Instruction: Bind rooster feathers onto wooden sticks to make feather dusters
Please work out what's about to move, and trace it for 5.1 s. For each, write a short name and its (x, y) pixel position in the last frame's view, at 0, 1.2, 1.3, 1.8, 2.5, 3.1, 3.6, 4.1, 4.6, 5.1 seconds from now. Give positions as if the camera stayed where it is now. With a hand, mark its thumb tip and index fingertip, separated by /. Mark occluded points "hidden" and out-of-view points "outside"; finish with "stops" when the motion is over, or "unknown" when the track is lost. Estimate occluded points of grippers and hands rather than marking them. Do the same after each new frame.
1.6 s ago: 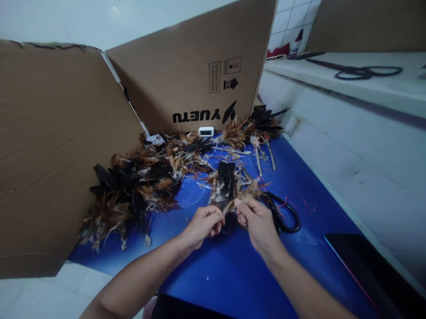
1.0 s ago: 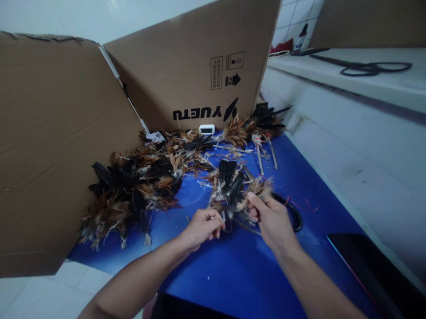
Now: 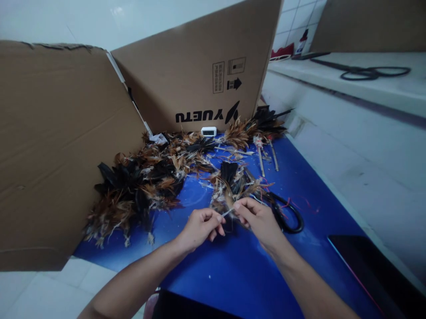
small tuft of brown feathers: (230, 209) (256, 188) (254, 188) (247, 192) (243, 196) (240, 197) (236, 196) (230, 201) (227, 207) hidden
bunch of black feathers: (229, 173) (229, 173) (229, 173) (229, 173) (201, 146) stops
bunch of long brown feathers: hidden hidden hidden hidden hidden hidden (215, 160) (230, 182) (224, 182) (234, 188)
left hand: (224, 215)/(225, 223) (213, 201)/(211, 202) (214, 198)/(214, 198) (215, 175)/(216, 176) (194, 158)/(195, 158) (198, 167)/(201, 166) (216, 163)/(213, 162) (228, 185)/(223, 178) (220, 182)/(215, 177) (230, 190)/(226, 182)
right hand: (234, 203)/(237, 212) (262, 190)/(268, 187) (258, 191)/(264, 188) (251, 195)/(255, 192) (248, 197)/(251, 193) (245, 197)/(248, 195) (242, 199)/(240, 197) (229, 213)/(227, 207) (226, 218)/(225, 220) (228, 209)/(231, 214)

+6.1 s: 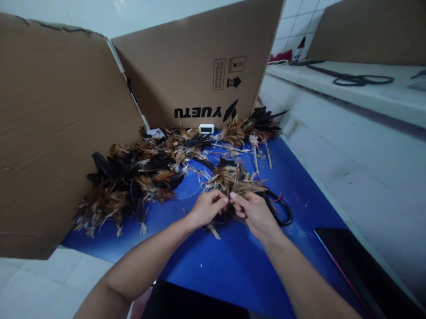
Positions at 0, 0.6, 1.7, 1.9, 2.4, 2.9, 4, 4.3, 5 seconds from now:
bunch of long brown feathers: (238, 186) (235, 191) (234, 193) (233, 192) (231, 194) (215, 176) stops
left hand: (228, 200)/(227, 204) (219, 205)/(221, 209) (219, 209)/(223, 211) (220, 210)/(222, 211) (220, 196)/(219, 202) (204, 184)/(202, 180) (212, 197)/(219, 189) (209, 187)/(213, 187) (211, 193)/(219, 191)
right hand: (230, 194)/(234, 201) (231, 191)/(235, 199) (226, 197)/(227, 200) (226, 196)/(228, 200) (235, 189)/(235, 187) (300, 189)/(298, 184) (269, 204)/(272, 195) (259, 194)/(259, 195) (245, 199)/(249, 202)

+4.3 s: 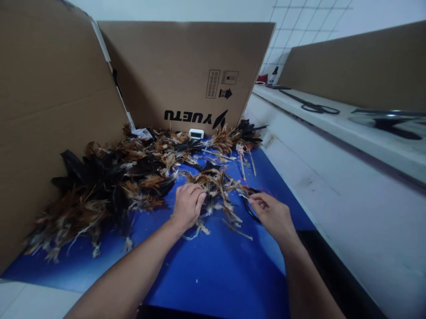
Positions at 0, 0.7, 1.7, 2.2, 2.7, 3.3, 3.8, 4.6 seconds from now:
small bundle of downy brown feathers: hidden (231, 207) (222, 206) (224, 210) (208, 194) (208, 194) (220, 205) (219, 205)
left hand: (204, 195)/(206, 194) (207, 202)/(215, 199) (226, 213)/(224, 223) (223, 210)/(221, 216) (205, 193)/(204, 197) (205, 194)/(205, 197) (216, 203)/(214, 207) (215, 204)/(214, 208)
right hand: (250, 202)/(249, 202) (238, 207)/(241, 209) (224, 215)/(225, 202) (235, 204)/(237, 196) (238, 209)/(239, 209) (235, 234)/(236, 237) (234, 211)/(235, 215) (238, 235)/(236, 239)

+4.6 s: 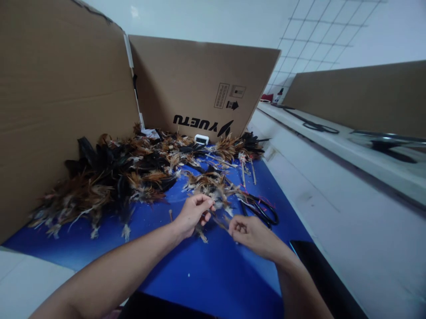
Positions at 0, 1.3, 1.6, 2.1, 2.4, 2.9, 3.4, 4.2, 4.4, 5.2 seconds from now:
small bundle of downy brown feathers: (218, 202) (222, 206) (222, 204) (223, 205) (223, 206) (211, 190) (209, 189) (225, 200) (226, 202) (225, 204)
left hand: (215, 200)/(213, 205) (223, 208)/(222, 216) (223, 210)/(222, 220) (226, 212)/(226, 221) (225, 213)/(225, 221) (207, 188)/(207, 193) (205, 187)/(205, 192) (219, 203)/(219, 209) (221, 206)/(220, 213) (218, 208)/(219, 217)
right hand: (235, 234)/(232, 237) (224, 207)/(230, 204) (221, 209)/(223, 213) (222, 210)/(224, 215) (222, 210)/(224, 215) (207, 233)/(209, 236) (210, 229)/(212, 235) (225, 208)/(229, 209) (225, 208)/(229, 209) (222, 210)/(225, 208)

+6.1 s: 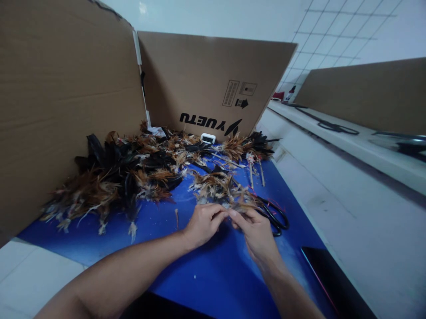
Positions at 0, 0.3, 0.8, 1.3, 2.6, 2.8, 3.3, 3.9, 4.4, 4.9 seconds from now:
small bundle of downy brown feathers: (234, 206) (236, 208) (226, 195) (219, 189) (230, 206) (231, 206) (231, 207) (234, 206) (233, 202) (236, 201)
left hand: (228, 212)/(230, 220) (235, 215)/(233, 226) (224, 198)/(224, 204) (215, 189)/(215, 194) (232, 211)/(229, 220) (231, 210)/(229, 219) (231, 211)/(230, 218) (232, 212)/(231, 218) (232, 209)/(230, 218) (233, 212)/(233, 221)
right hand: (230, 212)/(231, 214) (234, 214)/(233, 216) (240, 208)/(238, 208) (240, 225)/(240, 228) (239, 208)/(249, 205) (238, 208)/(249, 205) (237, 212)/(242, 207) (241, 208)/(248, 204) (226, 214)/(226, 211) (231, 211)/(230, 215)

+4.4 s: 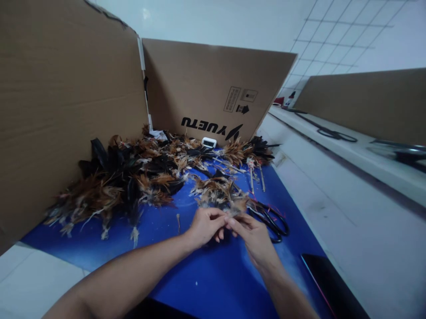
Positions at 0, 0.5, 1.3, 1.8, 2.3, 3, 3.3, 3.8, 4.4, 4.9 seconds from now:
small bundle of downy brown feathers: (234, 208) (238, 208) (221, 183) (201, 184) (197, 182) (197, 182) (196, 180) stops
long black feather: hidden hidden hidden (223, 197) (220, 177) (240, 204) (254, 205) (258, 235) stops
left hand: (233, 216)/(231, 225) (234, 219)/(234, 228) (219, 194)/(219, 200) (199, 189)/(199, 195) (196, 187)/(197, 195) (196, 188)/(198, 194) (195, 186)/(196, 193) stops
right hand: (228, 220)/(227, 218) (232, 218)/(231, 222) (235, 213)/(233, 212) (223, 215)/(215, 208) (237, 186)/(238, 188) (252, 189)/(249, 189) (258, 197)/(256, 197) (205, 210)/(207, 214) (211, 201)/(216, 198) (213, 199)/(215, 201)

